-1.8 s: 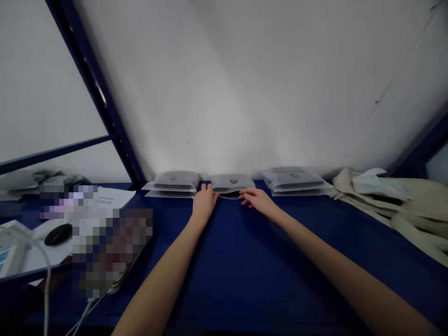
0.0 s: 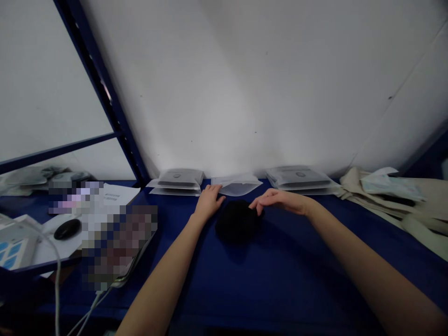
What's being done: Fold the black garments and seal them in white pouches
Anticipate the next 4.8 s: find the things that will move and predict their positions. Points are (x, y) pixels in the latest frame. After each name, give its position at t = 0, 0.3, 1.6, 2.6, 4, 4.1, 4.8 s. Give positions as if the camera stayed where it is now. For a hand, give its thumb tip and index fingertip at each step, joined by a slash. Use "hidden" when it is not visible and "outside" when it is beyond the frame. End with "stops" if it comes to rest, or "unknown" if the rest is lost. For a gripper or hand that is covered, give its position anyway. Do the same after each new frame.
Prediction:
black garment: (237, 221) (244, 228) (241, 220) (249, 220) (248, 220) (249, 215) (247, 265)
left hand: (223, 196)/(224, 187) (222, 199)/(228, 198) (206, 194)/(206, 187) (207, 202)/(207, 197) (199, 202)/(203, 202) (205, 191)/(205, 192) (223, 211)/(219, 217)
right hand: (259, 203)/(259, 213) (258, 216)/(254, 220) (251, 205)/(246, 205) (286, 194)/(285, 199) (261, 202)/(265, 200) (265, 198)/(270, 197) (280, 223)/(274, 227)

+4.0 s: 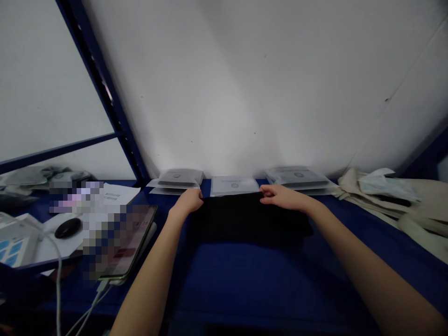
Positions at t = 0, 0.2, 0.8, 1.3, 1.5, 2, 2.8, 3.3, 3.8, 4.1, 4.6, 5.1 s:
black garment: (246, 219) (248, 214) (245, 263) (245, 254) (243, 245) (245, 246) (247, 243) (251, 248) stops
left hand: (199, 202)/(202, 202) (204, 191)/(205, 191) (222, 210)/(218, 216) (210, 212)/(206, 208) (209, 206)/(204, 202) (209, 205)/(202, 197) (213, 205)/(210, 198) (206, 196)/(206, 196) (191, 203)/(192, 205) (192, 191)/(191, 196) (195, 235)/(196, 241) (188, 293)/(187, 267)
right hand: (260, 201)/(263, 199) (263, 197)/(268, 196) (277, 221)/(272, 225) (277, 231)/(281, 227) (282, 225)/(282, 220) (280, 231)/(292, 234) (276, 209)/(279, 208) (280, 206)/(289, 210) (302, 195)/(311, 204) (303, 186)/(312, 195) (307, 232)/(313, 242) (312, 288)/(294, 271)

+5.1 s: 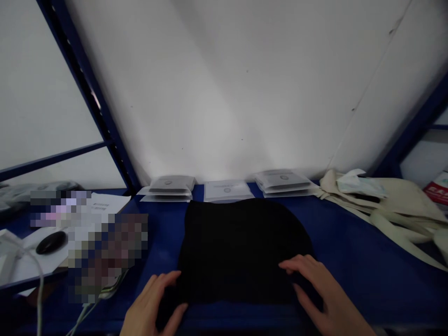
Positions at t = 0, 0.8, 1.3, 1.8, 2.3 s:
black garment: (242, 252) (243, 252) (240, 230) (236, 215) (238, 217)
left hand: (179, 298)/(177, 273) (178, 294)/(178, 282) (186, 210)/(185, 213) (196, 199)/(194, 202) (194, 201)/(190, 201)
right hand: (294, 283)/(278, 268) (287, 288)/(282, 282) (270, 208)/(273, 216) (260, 201)/(265, 205) (303, 241)/(282, 220)

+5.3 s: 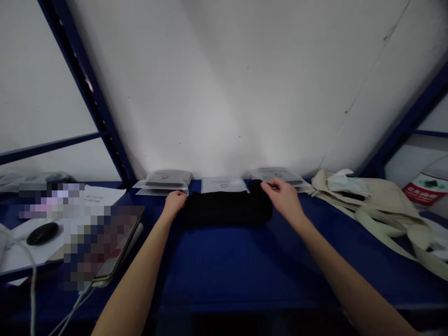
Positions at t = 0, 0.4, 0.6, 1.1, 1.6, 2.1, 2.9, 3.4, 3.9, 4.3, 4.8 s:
black garment: (227, 208) (219, 209) (221, 209) (221, 209) (221, 208) (227, 205) (229, 211) (230, 205) (231, 209) (236, 209) (239, 209)
left hand: (186, 197)/(187, 199) (187, 197)/(187, 199) (184, 200)/(181, 205) (194, 202)/(185, 208) (191, 206)/(188, 201) (245, 224)/(251, 216) (259, 251)/(260, 249) (242, 223)/(236, 227) (217, 204)/(212, 198) (221, 206)/(220, 191) (216, 201)/(216, 197)
right hand: (262, 184)/(266, 191) (227, 221)/(229, 221) (251, 194)/(249, 199) (252, 203)/(253, 206) (249, 208)/(252, 209) (247, 216)/(244, 213) (244, 199)/(239, 186) (247, 211)/(255, 214) (248, 198)/(248, 196) (247, 200)/(245, 204) (252, 199)/(251, 196)

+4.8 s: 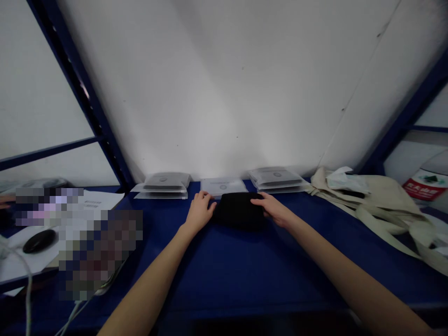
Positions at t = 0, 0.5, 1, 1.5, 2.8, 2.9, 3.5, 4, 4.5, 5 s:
black garment: (238, 210) (237, 208) (229, 202) (229, 202) (215, 194) (215, 193) (218, 193) (223, 193) stops
left hand: (214, 203)/(215, 199) (214, 201)/(215, 193) (214, 201)/(215, 191) (213, 202)/(213, 192) (215, 203)/(212, 191) (215, 203)/(212, 191) (202, 197)/(201, 191) (201, 195)/(202, 194) (203, 195)/(201, 199) (206, 196)/(199, 202)
right hand: (250, 200)/(250, 197) (248, 198)/(249, 194) (238, 192)/(236, 190) (238, 190)/(236, 195) (222, 194)/(217, 185) (222, 191)/(216, 182) (219, 196)/(218, 184) (202, 222)/(198, 220) (199, 224)/(196, 224) (201, 206)/(199, 213)

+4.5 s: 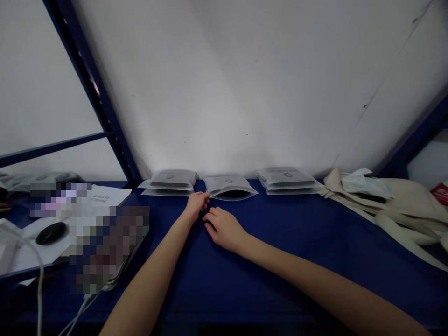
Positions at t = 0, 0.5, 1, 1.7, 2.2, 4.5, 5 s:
frosted white zip pouch: (230, 186) (230, 187) (232, 188) (226, 185) (223, 185) (167, 173) (167, 173)
left hand: (210, 194)/(208, 198) (213, 196)/(206, 201) (216, 198)/(211, 202) (202, 194)/(199, 195) (198, 193)/(196, 195) (175, 183)/(172, 184) (183, 182)/(188, 188)
right hand: (206, 224)/(203, 224) (208, 206)/(206, 213) (216, 197)/(216, 203) (233, 191)/(234, 192) (250, 185)/(251, 189) unknown

